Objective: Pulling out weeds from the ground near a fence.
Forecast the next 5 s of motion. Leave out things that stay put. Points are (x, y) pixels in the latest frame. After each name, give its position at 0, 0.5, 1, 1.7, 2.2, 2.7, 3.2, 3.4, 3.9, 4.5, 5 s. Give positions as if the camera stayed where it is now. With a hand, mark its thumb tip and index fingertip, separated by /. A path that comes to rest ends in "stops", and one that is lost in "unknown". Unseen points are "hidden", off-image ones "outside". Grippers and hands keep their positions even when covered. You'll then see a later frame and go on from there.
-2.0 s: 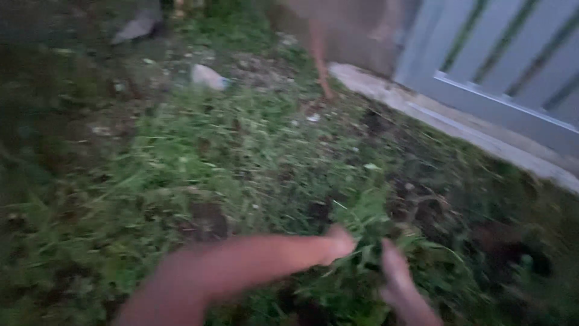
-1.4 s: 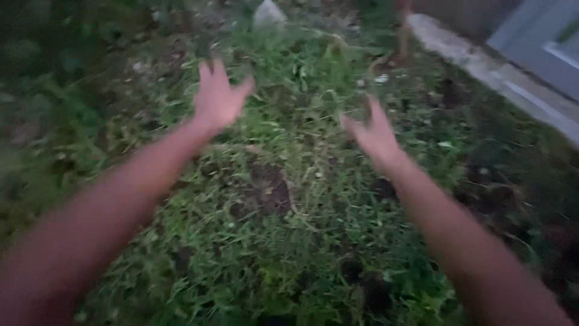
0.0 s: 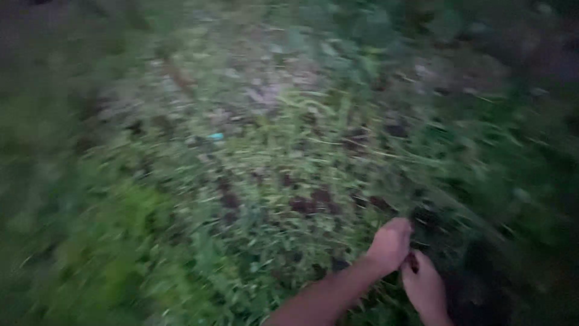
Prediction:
small tuft of grass and weeds: hidden hidden hidden (390, 254) (395, 238) (355, 202) (345, 183) (330, 153) (337, 161) (522, 163) hidden
left hand: (401, 230)/(405, 226) (373, 252)/(371, 243) (380, 268)/(389, 263) (384, 254)/(383, 251) (397, 242)/(383, 242) (353, 207)/(351, 206) (343, 190)/(337, 182) (351, 160)/(335, 147) (343, 173)/(341, 174) (512, 181)/(502, 170) (513, 204)/(513, 193)
right hand: (402, 258)/(403, 254) (377, 286)/(393, 282) (396, 277)/(399, 275) (389, 277)/(398, 292) (396, 261)/(414, 264) (381, 242)/(388, 240) (395, 240)/(401, 242) (393, 244)/(398, 242) (391, 245)/(395, 248) outside outside

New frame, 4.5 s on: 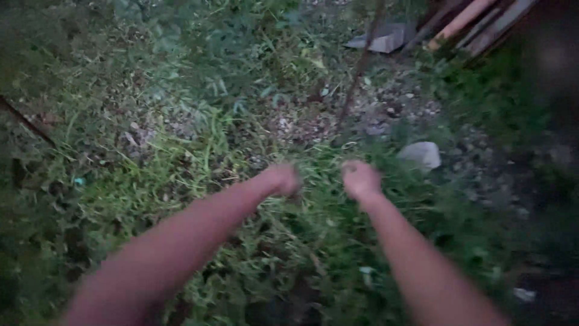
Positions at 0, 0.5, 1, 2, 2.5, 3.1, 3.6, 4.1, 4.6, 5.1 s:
left hand: (295, 194)/(291, 187) (295, 213)/(296, 204) (222, 161)/(219, 152) (223, 173)/(227, 168) (226, 176)/(233, 167) (206, 165)/(209, 156) (179, 160)/(179, 148) (181, 167)/(183, 150) (185, 160)/(180, 150) (196, 173)/(184, 159)
right hand: (339, 177)/(333, 179) (344, 168)/(351, 151) (252, 154)/(263, 152) (267, 151)/(277, 150) (282, 167)/(279, 161) (292, 174)/(298, 186) (193, 158)/(202, 162) (195, 176)/(202, 177) (198, 177)/(203, 179) (192, 174)/(197, 172)

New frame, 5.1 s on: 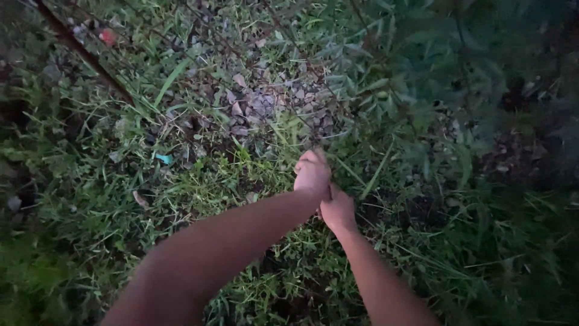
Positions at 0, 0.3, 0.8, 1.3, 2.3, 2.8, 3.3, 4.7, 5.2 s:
handful of long grassy weeds: (303, 145) (290, 161) (278, 124) (277, 128) (256, 161) (295, 201) (286, 185) (242, 179) (203, 191)
left hand: (324, 190)/(309, 162) (302, 208)/(298, 177) (284, 126)/(277, 110) (280, 128)/(277, 133) (253, 166)/(248, 164) (294, 229)/(303, 214) (284, 195)/(283, 195) (228, 188)/(229, 187) (207, 210)/(194, 204)
right hand: (321, 191)/(321, 185) (324, 183)/(328, 186) (328, 184)/(333, 184) (334, 181)/(331, 190) (334, 180)/(330, 192) (334, 182)/(332, 193) (335, 185)/(335, 195) (277, 186)/(285, 186) (226, 225)/(249, 215)

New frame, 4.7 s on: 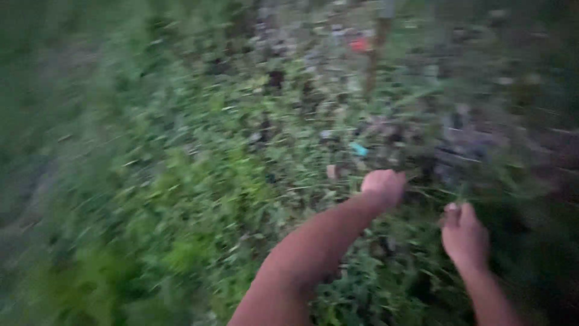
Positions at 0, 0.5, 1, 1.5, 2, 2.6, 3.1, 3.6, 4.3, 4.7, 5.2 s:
handful of long grassy weeds: (412, 186) (372, 180) (356, 186) (349, 176) (375, 176) (392, 166) (479, 211) outside hidden hidden hidden
left hand: (396, 187)/(395, 187) (368, 196)/(358, 186) (350, 200)/(347, 198) (350, 180)/(341, 180) (362, 174)/(362, 175) (374, 172)/(373, 172) (435, 230)/(435, 219) outside (379, 256)/(370, 251) (345, 278)/(342, 268) (284, 212)/(275, 210)
right hand: (450, 208)/(453, 213) (381, 216)/(402, 220) (418, 228)/(408, 218) (359, 187)/(388, 186) (381, 192)/(384, 195) (406, 176)/(410, 171) (503, 244)/(503, 226) outside (453, 317)/(455, 311) (342, 306)/(367, 291) (344, 271)/(345, 291)

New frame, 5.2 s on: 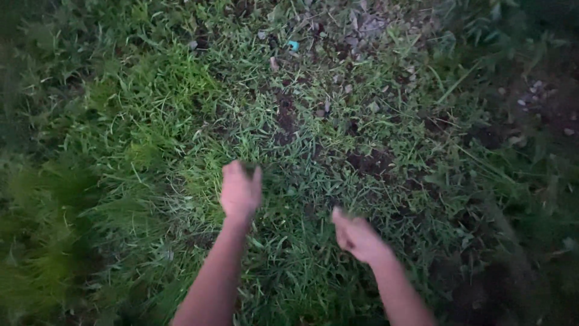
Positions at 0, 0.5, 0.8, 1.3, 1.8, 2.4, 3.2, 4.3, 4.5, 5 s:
handful of short green weeds: hidden (309, 161) (306, 178) (307, 179) (304, 182) hidden hidden hidden (332, 135) (339, 135)
left hand: (259, 169)/(247, 170) (276, 177)/(265, 169) (271, 175)/(267, 172) (255, 172)/(263, 185) (245, 197)/(257, 200) (202, 147)/(199, 153) (243, 156)/(243, 154) (240, 155)/(232, 160) (239, 153)/(232, 160) (238, 150)/(231, 158)
right hand: (335, 211)/(340, 229) (306, 166)/(310, 182) (295, 182)/(297, 180) (297, 187)/(300, 180) (291, 191)/(314, 173) (251, 198)/(263, 169) (238, 200)/(247, 202) (313, 138)/(341, 134) (329, 141)/(332, 143) (331, 141)/(336, 151)

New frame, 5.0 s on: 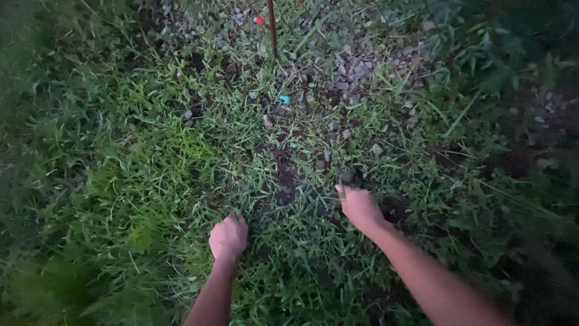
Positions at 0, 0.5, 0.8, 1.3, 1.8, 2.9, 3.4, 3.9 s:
handful of short green weeds: (345, 183) (315, 175) (321, 176) (318, 171) (310, 151) (352, 148) (304, 211) (316, 228)
small clump of grass blades: (237, 215) (236, 214) (237, 214) (239, 215) (238, 211) (231, 213) (229, 216) (260, 239)
left hand: (241, 214)/(236, 223) (239, 215)/(236, 224) (241, 214)/(236, 225) (243, 213)/(238, 225) (243, 213)/(237, 221) (237, 214)/(235, 229) (234, 213)/(232, 218) (268, 237)/(257, 239)
right hand: (338, 191)/(345, 199) (299, 184)/(326, 173) (325, 187)/(326, 189) (314, 185)/(319, 169) (308, 156)/(316, 148) (345, 146)/(355, 163) (280, 222)/(304, 220) (308, 232)/(315, 231)

